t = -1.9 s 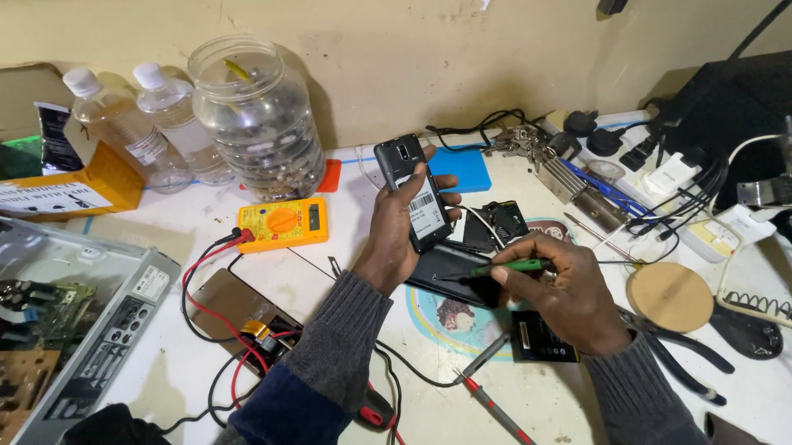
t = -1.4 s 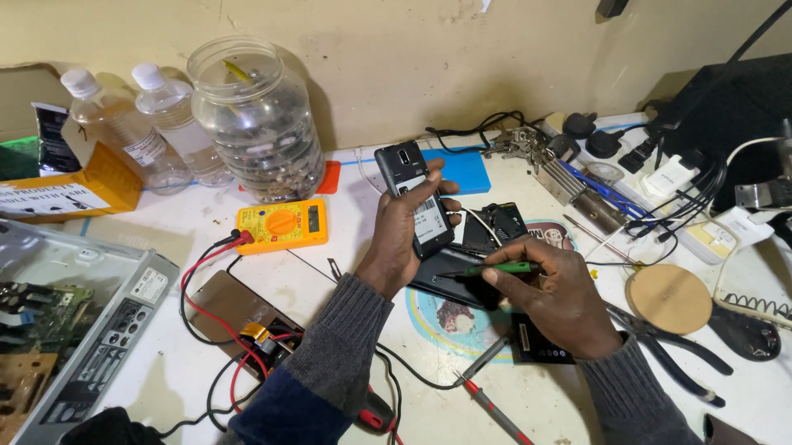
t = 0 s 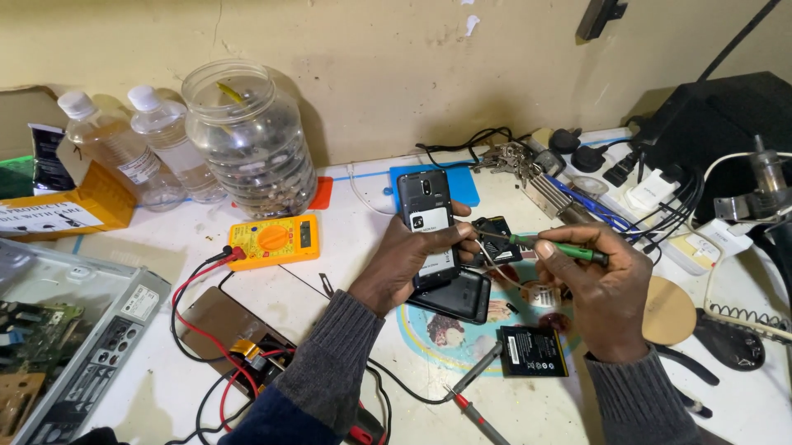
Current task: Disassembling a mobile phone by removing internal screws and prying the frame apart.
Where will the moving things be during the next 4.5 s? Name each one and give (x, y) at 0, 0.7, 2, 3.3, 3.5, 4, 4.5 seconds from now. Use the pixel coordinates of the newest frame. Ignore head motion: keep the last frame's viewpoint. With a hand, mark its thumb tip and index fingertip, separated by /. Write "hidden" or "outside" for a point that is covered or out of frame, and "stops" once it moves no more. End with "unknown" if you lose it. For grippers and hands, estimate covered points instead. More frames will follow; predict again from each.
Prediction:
black smartphone with exposed battery bay: (429, 230) (427, 228) (442, 233) (428, 221) (426, 221) (428, 221) (395, 215)
green-handled screwdriver: (551, 246) (540, 244) (510, 276) (492, 269) (489, 269) (492, 269) (480, 285)
left hand: (470, 228)/(467, 213) (469, 223)/(461, 204) (411, 176)/(474, 198) (403, 184)/(443, 173) (400, 182)/(442, 172) (407, 181)/(443, 171) (401, 175)/(409, 180)
right hand: (542, 247)/(546, 238) (534, 247)/(543, 236) (503, 277)/(508, 265) (502, 279)/(493, 262) (495, 281)/(484, 260) (493, 278)/(484, 262) (480, 289)/(475, 283)

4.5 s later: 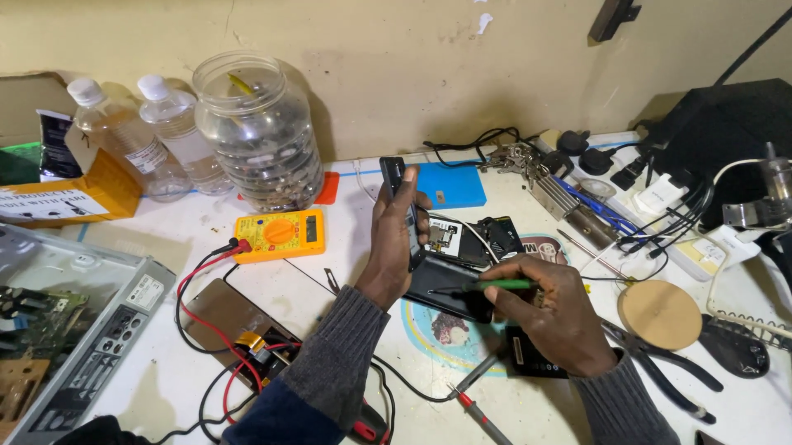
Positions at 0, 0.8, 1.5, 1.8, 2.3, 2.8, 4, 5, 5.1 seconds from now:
black smartphone with exposed battery bay: (403, 213) (425, 222) (442, 230) (442, 229) stops
green-handled screwdriver: (488, 286) (541, 250) (549, 245) (549, 245) (550, 245) (546, 243) (539, 242) stops
left hand: (411, 173)/(419, 178) (452, 208)/(454, 186) (483, 222)/(478, 198) (482, 220)/(478, 196) (483, 219)/(477, 194) (483, 217)/(476, 189) (479, 216)/(471, 188) (477, 213)/(469, 184) (476, 212)/(468, 183)
right hand: (488, 289)/(483, 283) (539, 254)/(538, 241) (551, 249)/(550, 237) (550, 251)/(551, 237) (552, 251)/(551, 237) (544, 250)/(547, 234) (541, 249)/(543, 233) stops

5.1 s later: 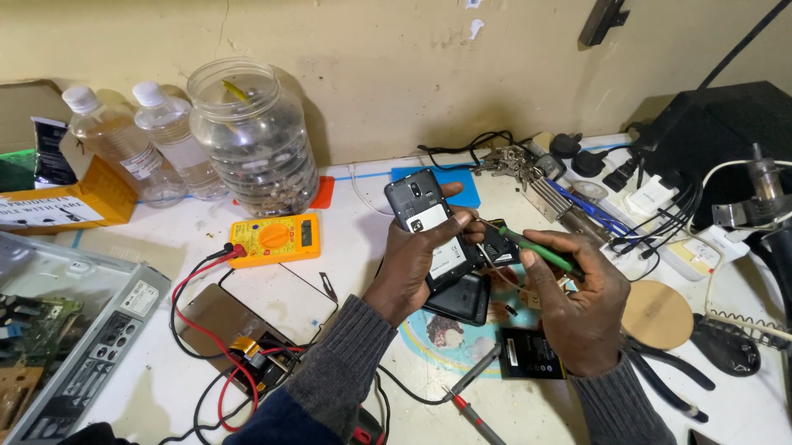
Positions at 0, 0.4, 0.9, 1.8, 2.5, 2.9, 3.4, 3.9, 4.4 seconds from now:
black smartphone with exposed battery bay: (429, 230) (432, 231) (436, 235) (440, 239) (441, 230) (440, 229) (413, 224) (400, 222) (417, 231)
green-handled screwdriver: (525, 244) (526, 243) (507, 271) (507, 269) (496, 264) (495, 262) (511, 267) (479, 289) (521, 260)
left hand: (468, 215)/(460, 186) (466, 212)/(465, 191) (414, 181)/(471, 191) (427, 183)/(476, 195) (428, 189)/(468, 193) (426, 188)/(467, 192) (398, 171)/(441, 177) (422, 189)/(423, 175) (445, 216)/(446, 192)
right hand: (527, 253)/(532, 237) (530, 253)/(532, 236) (512, 276)/(511, 259) (510, 278)/(512, 254) (515, 262)/(514, 290) (516, 261)/(504, 280) (517, 268)/(507, 260) (481, 288)/(472, 284) (531, 259)/(523, 252)

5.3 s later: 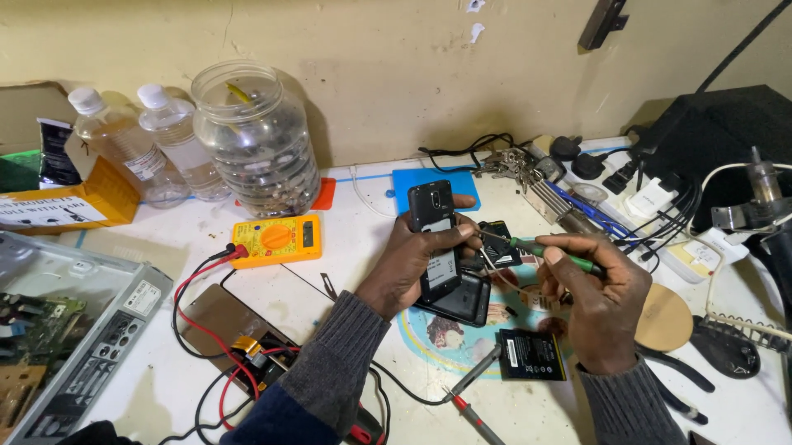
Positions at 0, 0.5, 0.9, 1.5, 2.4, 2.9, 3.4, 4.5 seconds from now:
black smartphone with exposed battery bay: (436, 240) (435, 239) (433, 238) (445, 249) stops
green-handled screwdriver: (543, 251) (542, 250) (533, 247) (515, 267) (514, 266) (504, 265) (506, 260) (517, 260)
left hand: (473, 229)/(472, 204) (473, 226)/(471, 201) (472, 222)/(468, 198) (421, 184)/(493, 211) (426, 185)/(501, 217) (423, 193)/(479, 195) (421, 197)/(478, 196) (424, 188)/(482, 192)
right hand: (554, 251)/(544, 244) (553, 249)/(544, 240) (543, 250)/(539, 239) (516, 273)/(517, 256) (517, 270)/(516, 253) (520, 260)/(508, 283) (525, 259)/(509, 262) (516, 264)/(506, 257)

